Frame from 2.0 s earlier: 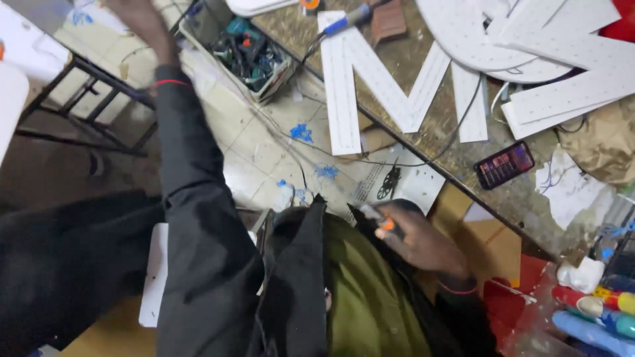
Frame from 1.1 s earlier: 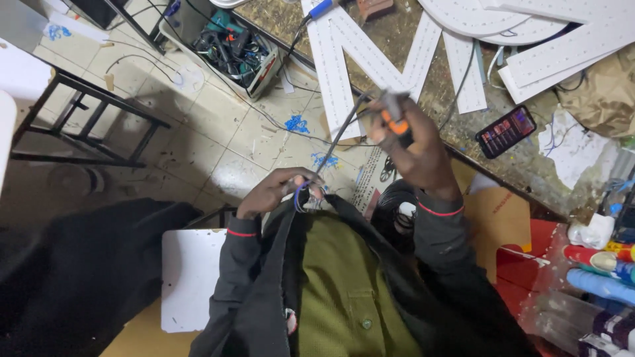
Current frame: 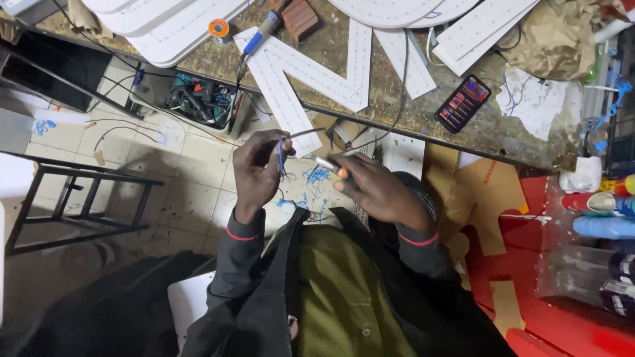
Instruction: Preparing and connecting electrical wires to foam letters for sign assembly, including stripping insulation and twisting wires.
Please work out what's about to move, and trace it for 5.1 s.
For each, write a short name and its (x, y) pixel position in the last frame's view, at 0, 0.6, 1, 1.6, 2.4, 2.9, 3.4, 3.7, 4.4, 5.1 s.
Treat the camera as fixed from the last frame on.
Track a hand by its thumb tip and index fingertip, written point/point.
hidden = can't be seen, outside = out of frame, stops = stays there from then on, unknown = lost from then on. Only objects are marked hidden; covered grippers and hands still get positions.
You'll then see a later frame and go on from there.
orange and black pliers: (338, 172) (332, 157) (326, 154) (329, 155) (332, 147) (320, 151) (309, 159) (297, 151) (268, 187) (337, 163)
black electrical cable: (310, 131) (315, 139) (309, 132) (312, 141) (309, 134) (297, 140) (287, 146) (280, 142) (245, 175) (306, 165)
thin blue wire: (281, 157) (288, 158) (281, 154) (291, 157) (182, 121) (166, 220) (272, 128) (263, 124) (165, 134) (237, 120)
left hand: (289, 139)/(288, 137) (298, 143)/(299, 143) (291, 139)/(292, 139) (302, 141)/(304, 141) (86, 118)/(108, 105) (168, 205)/(176, 170) (265, 129)/(277, 118) (246, 99)/(258, 90) (86, 104)/(97, 103) (229, 118)/(253, 114)
right hand: (334, 183)/(329, 158) (328, 169)/(322, 144) (323, 163)/(315, 143) (324, 166)/(318, 143) (327, 157)/(326, 135) (314, 162)/(313, 138) (295, 170)/(299, 153) (287, 160)/(285, 155) (279, 192)/(279, 189) (327, 171)/(321, 159)

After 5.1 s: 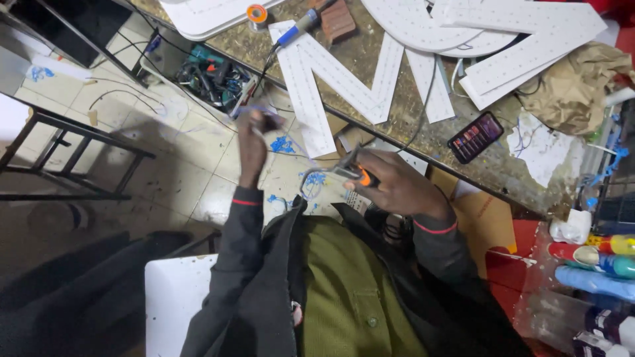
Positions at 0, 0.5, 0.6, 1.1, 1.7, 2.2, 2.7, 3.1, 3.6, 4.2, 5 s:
orange and black pliers: (359, 176) (390, 122) (385, 135) (358, 189) (342, 173) (342, 169) (334, 155) (361, 146) (340, 163) (327, 159) (300, 189)
black electrical cable: (322, 171) (328, 132) (322, 130) (329, 152) (323, 160) (322, 157) (316, 139) (326, 136) (311, 151) (304, 148) (272, 170)
thin blue wire: (260, 112) (281, 193) (281, 192) (307, 170) (305, 175) (297, 165) (231, 107) (191, 110) (243, 224) (291, 127) (186, 101)
left hand: (254, 108)/(276, 109) (292, 189)/(303, 187) (293, 186)/(300, 181) (315, 165)/(317, 159) (317, 165)/(317, 162) (311, 157)/(312, 157) (193, 82)/(210, 88) (89, 104)/(94, 99) (255, 161)/(268, 153) (275, 117)/(290, 117) (110, 20)/(123, 14)
right hand: (348, 182)/(344, 168) (372, 136)/(369, 120) (371, 150)/(367, 131) (356, 202)/(347, 175) (332, 182)/(329, 166) (329, 177)/(326, 154) (319, 165)/(318, 155) (350, 154)/(347, 147) (325, 169)/(327, 156) (314, 168)/(313, 160) (306, 197)/(300, 185)

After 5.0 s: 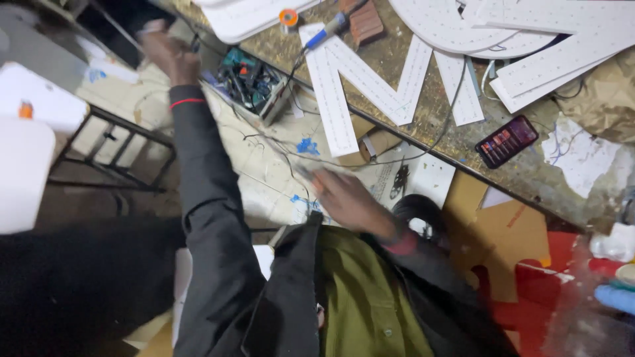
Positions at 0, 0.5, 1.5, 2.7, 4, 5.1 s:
orange and black pliers: (312, 178) (386, 171) (403, 141) (432, 111) (415, 116) (410, 161)
black electrical cable: (288, 162) (332, 156) (352, 133) (354, 136) (385, 163) (401, 138)
thin blue wire: (213, 94) (222, 86) (340, 157) (352, 146) (360, 176) (387, 154)
left hand: (150, 18)/(161, 13) (184, 75)/(185, 53) (331, 170)/(330, 160) (332, 132)/(335, 130) (360, 167)/(370, 180) (391, 145)/(406, 131)
right hand: (318, 188)/(312, 176) (371, 175)/(370, 167) (391, 149)/(392, 138) (369, 149)/(370, 129) (429, 117)/(435, 101) (400, 170)/(399, 162)

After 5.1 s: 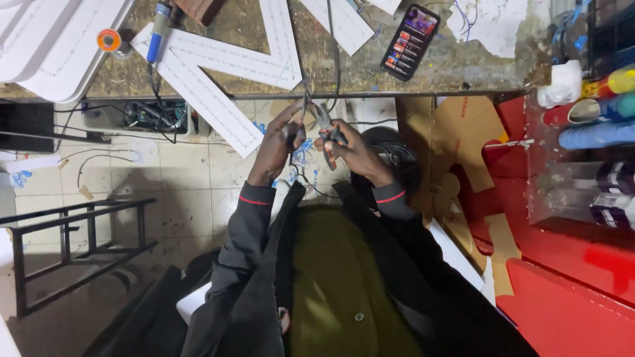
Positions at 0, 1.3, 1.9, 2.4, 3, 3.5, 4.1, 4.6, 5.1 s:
orange and black pliers: (327, 127) (334, 117) (297, 148) (303, 160) (319, 153) (316, 156) (344, 140) (316, 119) (315, 134)
black electrical cable: (305, 111) (294, 132) (247, 197) (273, 206) (295, 213) (298, 202) (323, 168) (302, 165) (289, 164)
thin blue wire: (301, 134) (284, 177) (262, 178) (268, 185) (284, 184) (284, 186) (219, 177) (259, 149) (233, 149)
left hand: (298, 124)/(307, 100) (280, 150)/(289, 133) (249, 162)/(255, 160) (266, 168)/(267, 153) (288, 169)/(285, 157) (286, 151)/(279, 140) (87, 216)/(89, 219) (207, 174)/(180, 162) (149, 161)/(161, 157)
right hand: (323, 142)/(320, 133) (326, 129)/(324, 124) (295, 162)/(286, 142) (314, 164)/(292, 145) (329, 153)/(310, 141) (313, 164)/(304, 153) (343, 154)/(331, 131) (308, 133)/(300, 117) (314, 146)/(306, 133)

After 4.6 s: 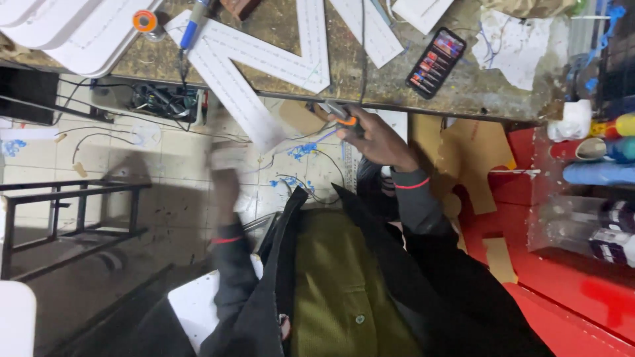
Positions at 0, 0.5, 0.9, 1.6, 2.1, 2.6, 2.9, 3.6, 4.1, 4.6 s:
orange and black pliers: (345, 119) (341, 134) (386, 120) (371, 127) (439, 111) (409, 122) (389, 119) (283, 88) (332, 93) (363, 87)
black electrical cable: (332, 162) (330, 163) (324, 159) (345, 173) (345, 164) (344, 167) (339, 165) (318, 134) stops
thin blue wire: (283, 142) (259, 138) (224, 152) (276, 127) (348, 132) (358, 136) (339, 138) (236, 132) (287, 126) (308, 119)
left hand: (223, 161)/(199, 144) (172, 139)/(184, 137) (47, 184)/(66, 184) (359, 147)/(358, 134) (337, 142)/(344, 146) (343, 150)/(348, 153) (332, 151)/(337, 159) (201, 161)/(220, 171) (279, 157)/(284, 156) (279, 137)/(286, 133)
right hand: (337, 131)/(330, 115) (339, 146)/(332, 132) (377, 134)/(378, 108) (363, 135)/(359, 125) (420, 116)/(423, 100) (383, 131)/(394, 110) (363, 128)/(377, 110) (260, 99)/(272, 80) (313, 95)/(323, 82) (342, 89)/(351, 78)

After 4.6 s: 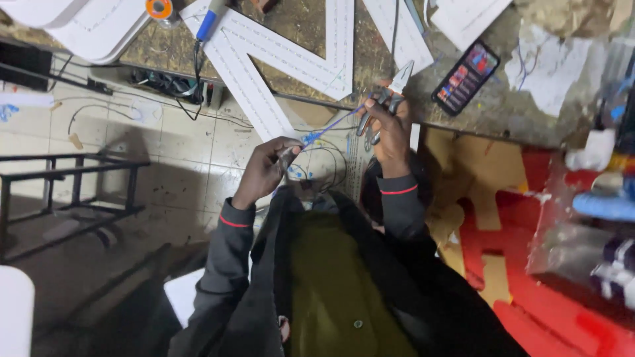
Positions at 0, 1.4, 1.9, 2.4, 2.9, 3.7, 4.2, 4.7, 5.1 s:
orange and black pliers: (391, 96) (384, 43) (388, 40) (390, 46) (392, 45) (392, 37) (313, 38) (310, 41) (307, 38)
thin blue wire: (330, 126) (316, 45) (320, 44) (322, 46) (320, 46) outside outside outside outside
left hand: (300, 145)/(307, 141) (277, 55)/(280, 48) (277, 57)/(278, 49) (277, 57)/(280, 53) (276, 57)/(285, 56) (269, 36)/(275, 41) (291, 18)/(288, 33) (298, 31)/(297, 33) (294, 28)/(292, 29)
right hand: (368, 97)/(378, 85) (367, 40)/(382, 28) (368, 41)/(383, 28) (369, 39)/(387, 29) (372, 35)/(392, 30) (382, 31)/(390, 18) (306, 52)/(309, 23) (303, 53)/(310, 22) (300, 56)/(310, 19)

